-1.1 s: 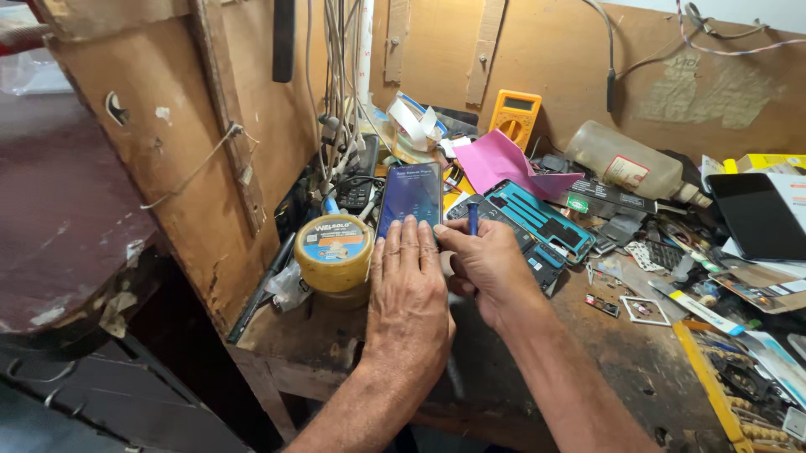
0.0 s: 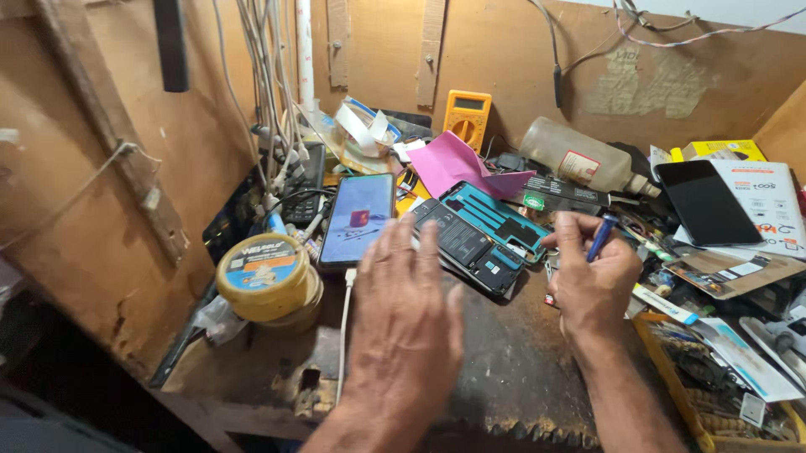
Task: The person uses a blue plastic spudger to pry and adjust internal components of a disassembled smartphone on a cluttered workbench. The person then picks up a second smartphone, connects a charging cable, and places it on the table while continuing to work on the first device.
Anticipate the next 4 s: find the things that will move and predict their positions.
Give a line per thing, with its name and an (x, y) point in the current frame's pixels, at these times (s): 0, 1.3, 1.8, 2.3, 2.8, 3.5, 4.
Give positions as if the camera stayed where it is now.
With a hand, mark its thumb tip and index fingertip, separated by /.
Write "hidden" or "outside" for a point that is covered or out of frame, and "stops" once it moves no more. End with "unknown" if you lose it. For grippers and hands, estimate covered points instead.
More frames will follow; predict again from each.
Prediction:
blue plastic spudger: (601, 238) (571, 263) (576, 266) (575, 264) (571, 264) (562, 260) (563, 259)
left hand: (454, 293)/(422, 225) (458, 272)/(460, 223) (457, 273)/(459, 226) (457, 269)/(460, 226) (460, 269)/(460, 227) (468, 298)/(468, 238) (471, 289)/(463, 235)
right hand: (563, 216)/(558, 226) (544, 247)/(545, 251) (552, 248)/(551, 248) (552, 247)/(550, 248) (547, 245)/(547, 252) stops

